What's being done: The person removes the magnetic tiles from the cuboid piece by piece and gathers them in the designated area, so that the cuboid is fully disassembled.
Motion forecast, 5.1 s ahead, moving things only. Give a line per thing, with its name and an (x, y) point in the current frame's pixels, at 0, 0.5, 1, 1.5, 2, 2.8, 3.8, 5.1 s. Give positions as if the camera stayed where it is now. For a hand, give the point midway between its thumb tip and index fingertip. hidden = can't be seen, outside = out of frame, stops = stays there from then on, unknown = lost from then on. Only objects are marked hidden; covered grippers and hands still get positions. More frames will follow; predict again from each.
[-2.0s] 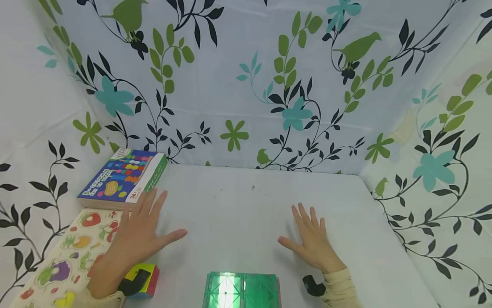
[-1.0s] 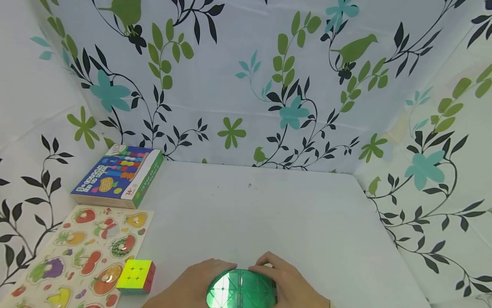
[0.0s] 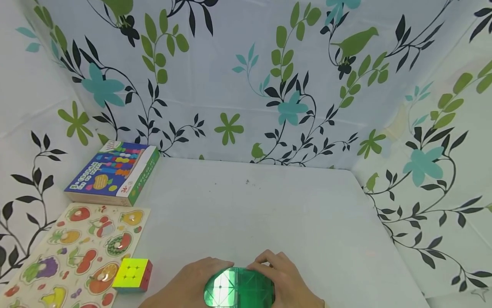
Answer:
green square magnetic tile: (255, 287) (256, 287) (269, 247) (269, 195) (264, 185) stops
right hand: (243, 292) (245, 291) (257, 246) (261, 196) (257, 185) (258, 184) (269, 272) (271, 284)

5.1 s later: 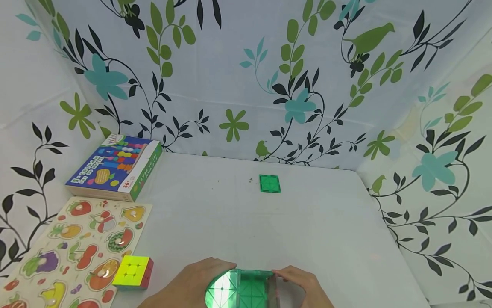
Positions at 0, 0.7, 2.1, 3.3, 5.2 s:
pink square magnetic tile: (274, 290) (300, 250) (297, 185) stops
right hand: (274, 288) (292, 247) (289, 185) (279, 212) unknown

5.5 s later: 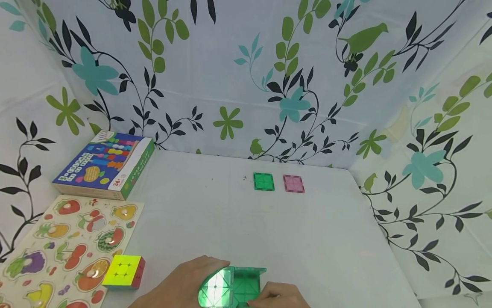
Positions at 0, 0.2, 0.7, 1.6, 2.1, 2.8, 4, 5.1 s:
green square magnetic tile: (245, 305) (254, 303) (282, 265) (326, 200) (323, 187) stops
right hand: outside (254, 300) (284, 254) (322, 190) (319, 177) (312, 185) (305, 190) (242, 271)

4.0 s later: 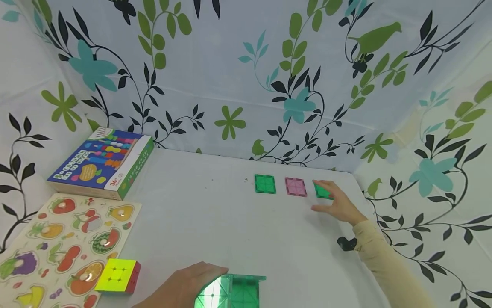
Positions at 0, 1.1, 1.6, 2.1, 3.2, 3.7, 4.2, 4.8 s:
green square magnetic tile: (247, 280) (245, 280) (245, 279) (262, 261) (272, 215) stops
right hand: (308, 194) (241, 278) (243, 277) (261, 256) (265, 205) (260, 215) stops

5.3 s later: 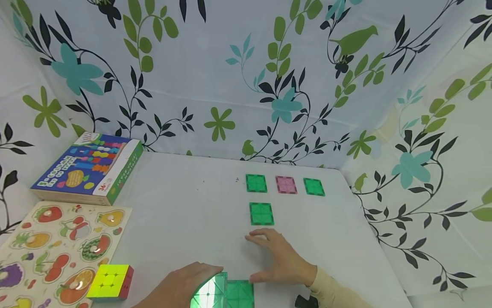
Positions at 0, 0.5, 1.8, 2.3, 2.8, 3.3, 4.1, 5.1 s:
green square magnetic tile: (241, 294) (241, 294) (262, 270) (298, 219) (295, 214) stops
left hand: (220, 293) (221, 294) (220, 293) (220, 293) (219, 293) (219, 293) (220, 294) (202, 294)
right hand: (243, 256) (225, 300) (249, 271) (287, 221) (286, 216) (287, 216) (251, 242) (201, 295)

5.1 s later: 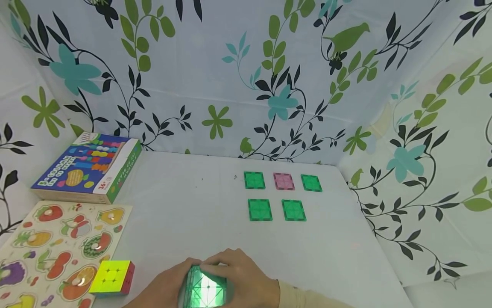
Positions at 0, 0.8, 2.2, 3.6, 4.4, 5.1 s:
green square magnetic tile: (207, 287) (208, 286) (319, 209) stops
left hand: (202, 288) (203, 287) (201, 291) (202, 292) (203, 283) (203, 268)
right hand: (201, 289) (200, 292) (310, 209) (317, 212) (245, 255) (211, 307)

